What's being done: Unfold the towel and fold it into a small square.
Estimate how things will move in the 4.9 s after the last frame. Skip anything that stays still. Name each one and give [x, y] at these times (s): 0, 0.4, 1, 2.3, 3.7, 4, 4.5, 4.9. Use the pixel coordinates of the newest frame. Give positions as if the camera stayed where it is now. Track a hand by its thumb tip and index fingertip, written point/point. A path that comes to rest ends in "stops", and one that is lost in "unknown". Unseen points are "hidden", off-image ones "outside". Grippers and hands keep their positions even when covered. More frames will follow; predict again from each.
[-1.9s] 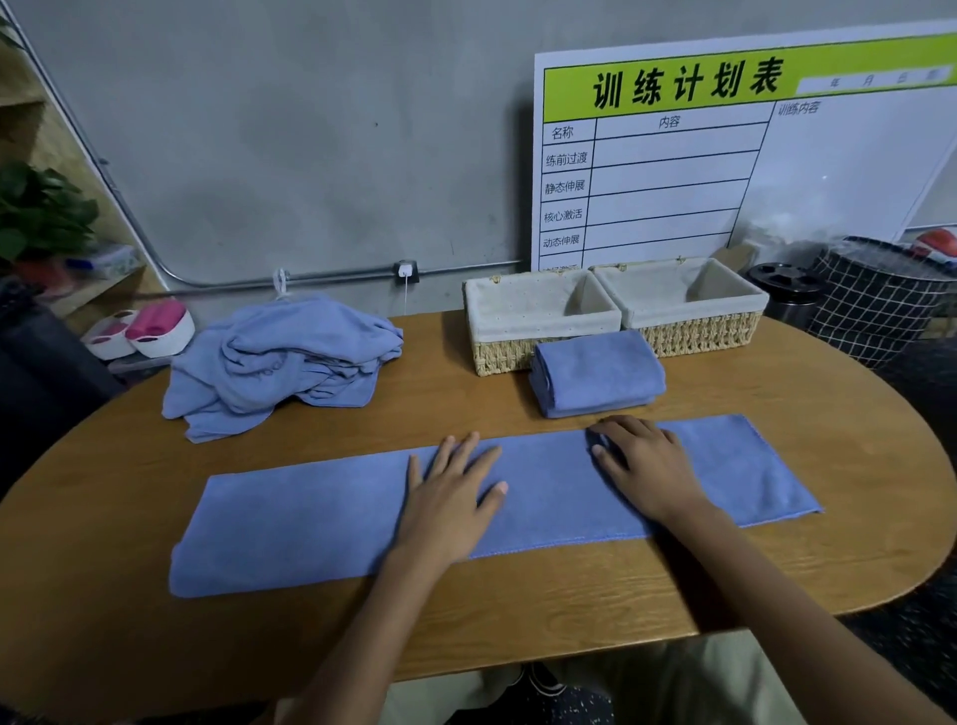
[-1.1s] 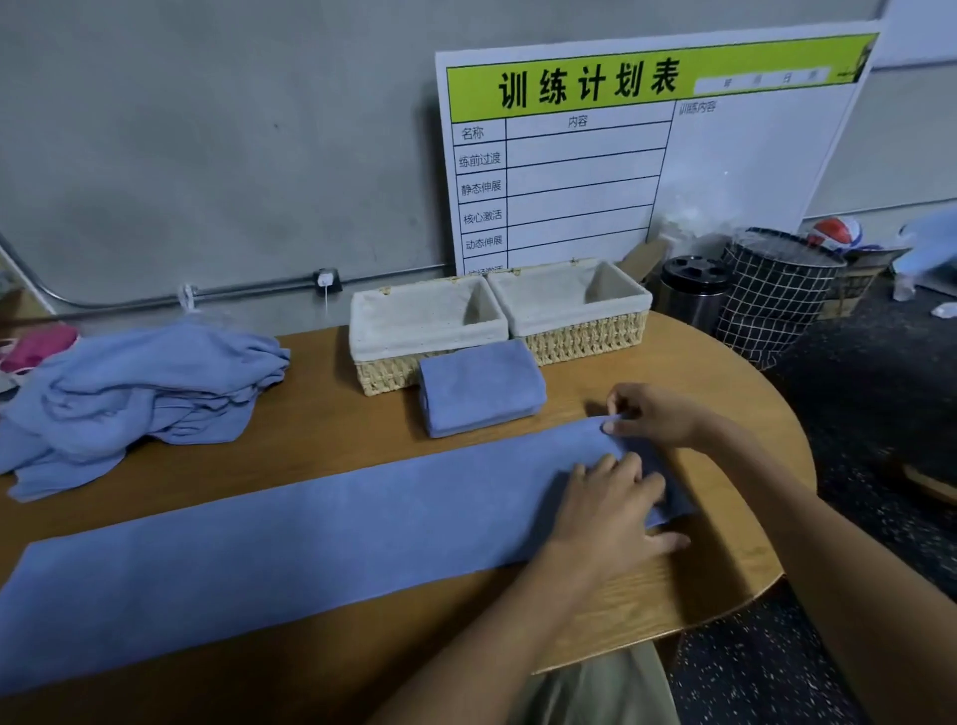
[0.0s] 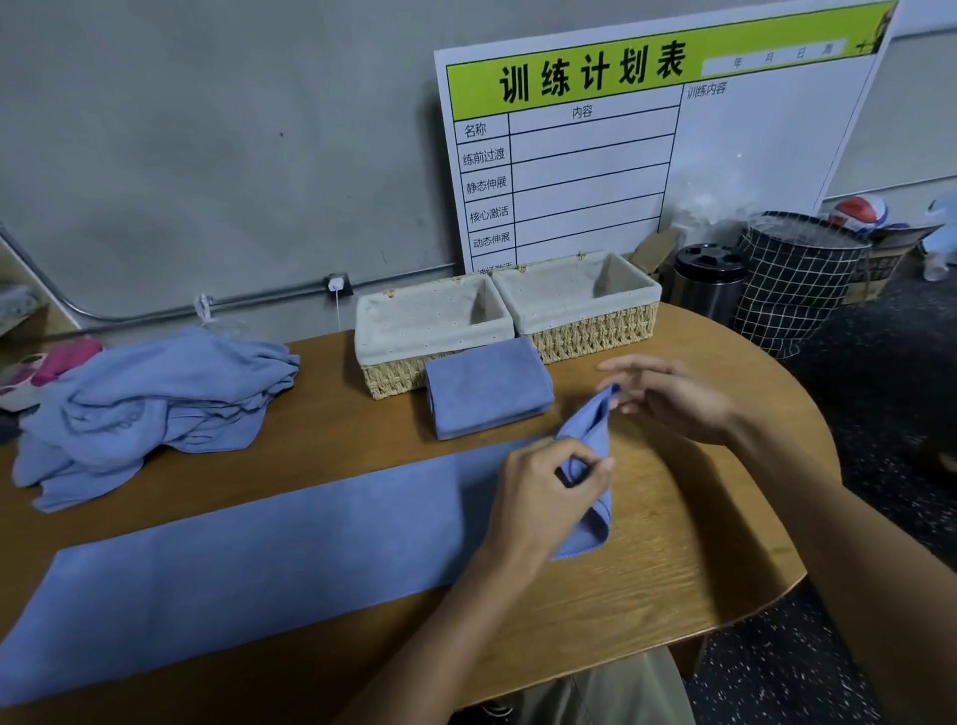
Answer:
blue towel: [344, 546] [349, 540] [306, 543] [260, 567] [252, 571] [244, 572] [241, 575] [232, 574]
left hand: [605, 458]/[592, 468] [473, 457]/[468, 425] [212, 499]/[197, 462] [203, 557]/[210, 505] [377, 585]/[393, 578] [391, 585]/[384, 585] [374, 586]/[379, 571] [326, 564]/[331, 563]
right hand: [625, 388]/[599, 372] [517, 377]/[504, 360] [256, 398]/[250, 385] [280, 485]/[287, 481] [385, 474]/[381, 469] [379, 472]/[365, 458] [395, 459]/[366, 450] [370, 470]/[354, 450]

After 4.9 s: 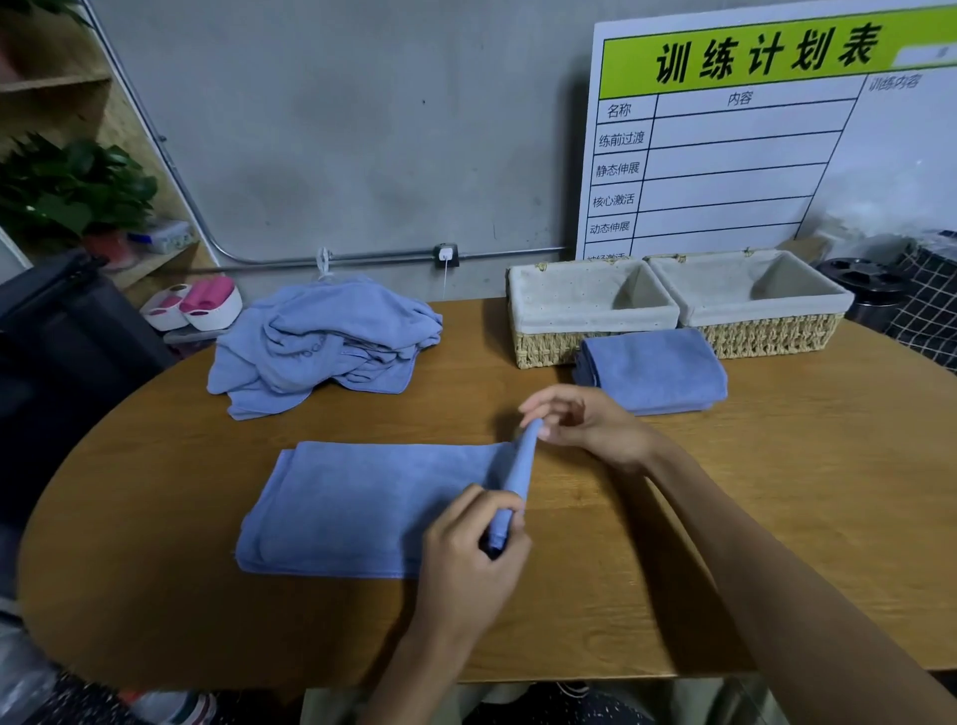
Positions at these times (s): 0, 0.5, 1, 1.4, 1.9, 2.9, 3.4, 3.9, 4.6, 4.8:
blue towel: [396, 505] [366, 504] [366, 498] [424, 473] [422, 463] [414, 428] [417, 424] [451, 408] [529, 388] [529, 386]
left hand: [511, 513]/[519, 514] [376, 517]/[372, 505] [472, 559]/[451, 528] [445, 555]/[425, 524] [425, 525]/[408, 525] [373, 394]/[350, 371] [441, 417]/[436, 391] [466, 406]/[460, 378] [555, 386]/[546, 359] [554, 384]/[544, 358]
right hand: [536, 434]/[522, 412] [395, 423]/[385, 418] [419, 440]/[417, 429] [477, 462]/[470, 448] [475, 544]/[456, 478] [448, 386]/[459, 381] [464, 393]/[474, 391] [525, 412]/[523, 418] [584, 416]/[585, 431] [585, 417]/[588, 433]

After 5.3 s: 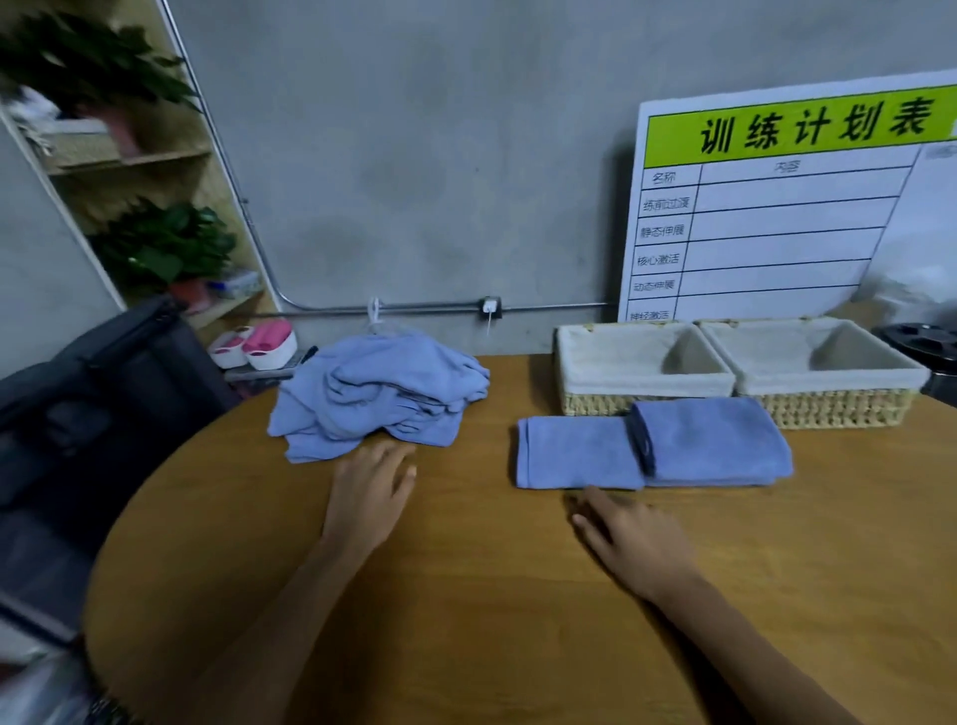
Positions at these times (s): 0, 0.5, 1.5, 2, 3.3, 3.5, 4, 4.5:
blue towel with printed logo: [384, 381] [389, 378] [467, 537] [427, 549] [431, 443] [511, 448] [582, 468] [646, 496]
left hand: [410, 463]/[408, 450] [366, 367]/[362, 372] [478, 593]/[450, 599] [487, 627]/[450, 611] [383, 287]/[383, 299] [408, 328]/[401, 332] [443, 363]/[424, 378] [440, 335]/[418, 345]
right hand: [576, 512]/[580, 503] [465, 506]/[471, 499] [514, 563]/[485, 547] [457, 577]/[452, 561] [500, 307]/[517, 332] [528, 232]/[547, 248] [754, 326]/[777, 334] [886, 304]/[910, 315]

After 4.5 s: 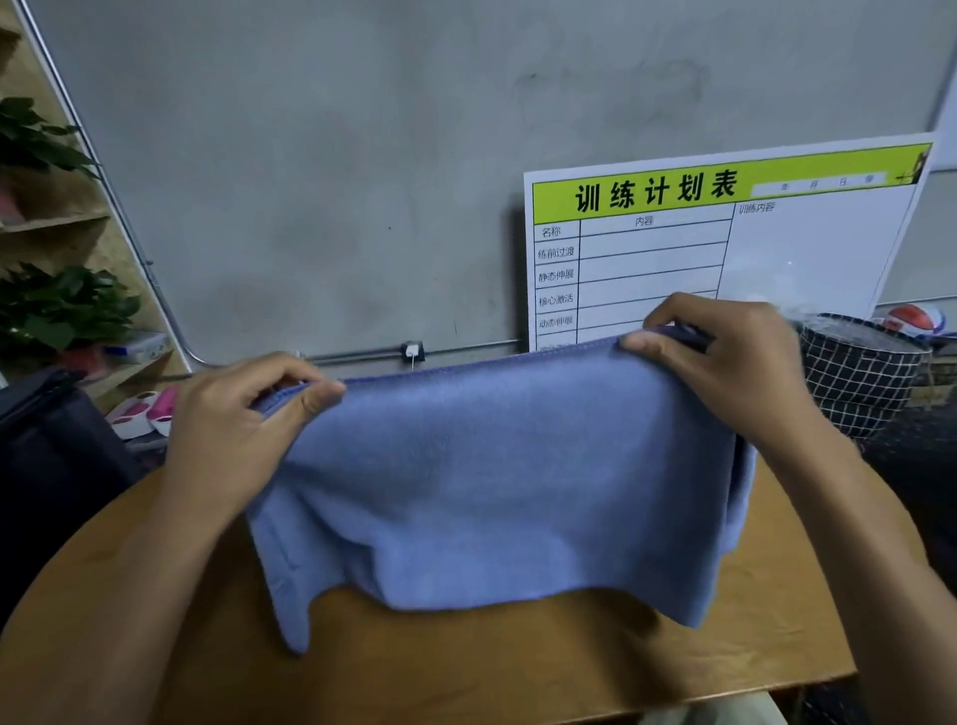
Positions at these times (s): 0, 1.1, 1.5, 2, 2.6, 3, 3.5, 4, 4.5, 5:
blue towel with printed logo: [501, 478] [486, 630] [483, 631] [475, 627] [463, 618] [457, 617] [472, 608] [490, 607] [490, 608] [506, 607]
left hand: [345, 380]/[330, 389] [438, 573]/[437, 539] [435, 575]/[429, 523] [366, 553]/[359, 512] [528, 617]/[527, 559] [594, 604]/[588, 561] [733, 633]/[713, 560] [733, 639]/[706, 544] [753, 663]/[722, 566] [515, 570]/[485, 526]
right hand: [626, 336]/[647, 341] [588, 531]/[594, 531] [587, 533]/[578, 501] [604, 522]/[605, 504] [684, 500]/[670, 490] [727, 495]/[716, 488] [749, 567]/[728, 521] [782, 521]/[771, 488] [739, 512]/[732, 501] [693, 525]/[684, 490]

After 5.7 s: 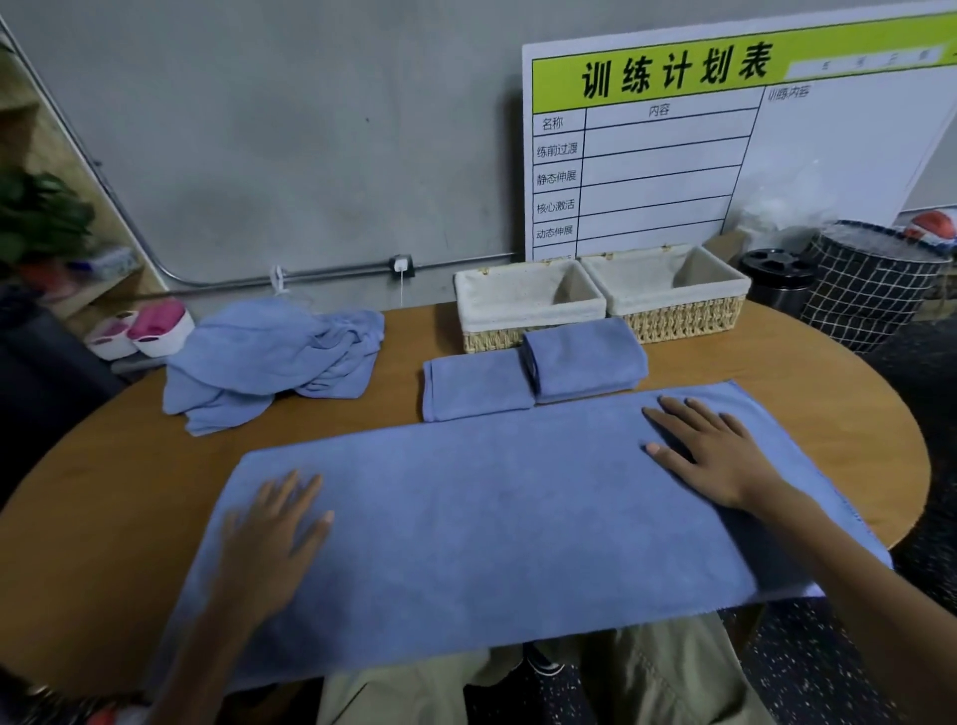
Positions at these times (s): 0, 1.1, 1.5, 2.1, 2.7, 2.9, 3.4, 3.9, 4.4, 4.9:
blue towel with printed logo: [501, 531] [497, 527] [498, 527] [490, 512] [497, 504] [493, 522] [491, 530] [497, 483] [496, 488] [487, 489]
left hand: [329, 508]/[316, 477] [419, 430]/[414, 431] [416, 425]/[413, 423] [405, 410]/[403, 412] [369, 409]/[369, 410] [368, 480]/[365, 476] [341, 515]/[338, 507] [346, 473]/[340, 477] [277, 494]/[297, 489] [254, 459]/[252, 480]
right hand: [654, 444]/[647, 407] [560, 410]/[557, 404] [557, 411]/[561, 410] [562, 400]/[562, 396] [599, 390]/[619, 386] [645, 428]/[659, 425] [668, 448]/[675, 444] [664, 401]/[676, 409] [684, 445]/[693, 445] [722, 408]/[727, 429]

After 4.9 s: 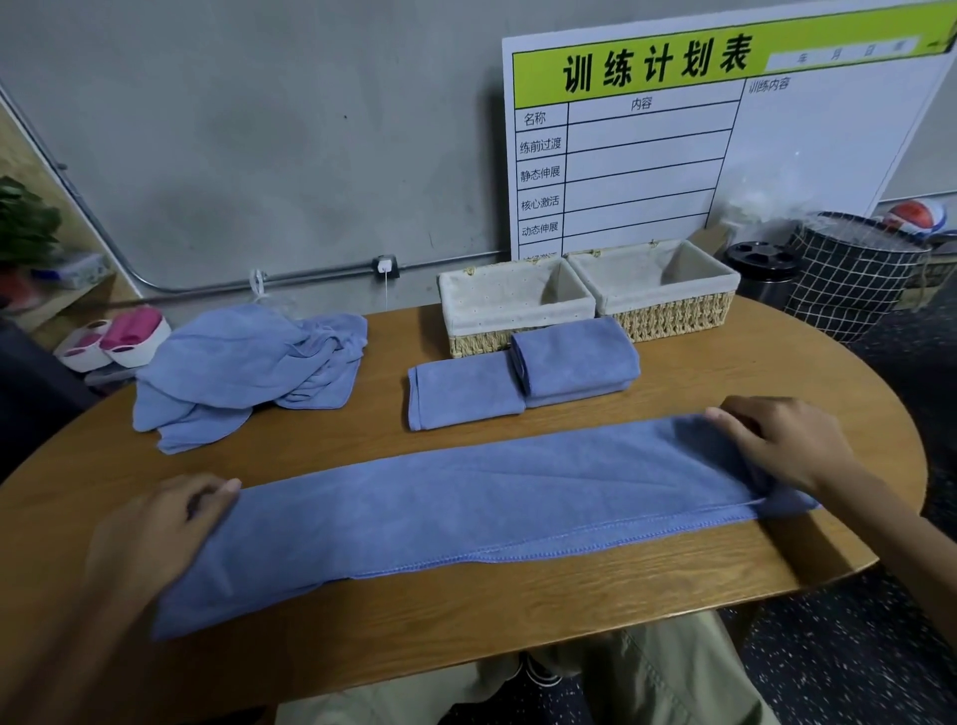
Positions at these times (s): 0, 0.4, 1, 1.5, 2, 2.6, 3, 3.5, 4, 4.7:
blue towel with printed logo: [478, 502] [482, 500] [481, 502] [485, 502] [488, 501] [487, 490] [481, 487] stops
left hand: [228, 481]/[228, 503] [223, 494]/[207, 492] [230, 489]/[222, 489] [233, 486]/[225, 489] [218, 468]/[211, 470] [214, 477]/[202, 466] [201, 489]/[194, 470] [228, 499]/[221, 465] [234, 514]/[237, 496] [212, 515]/[217, 507]
right hand: [718, 411]/[724, 430] [712, 416]/[737, 405] [728, 404]/[731, 407] [717, 402]/[723, 407] [750, 369]/[745, 376] [746, 399]/[751, 400] [780, 438]/[779, 410] [774, 452]/[775, 420] [776, 405]/[778, 386] [776, 421]/[778, 414]

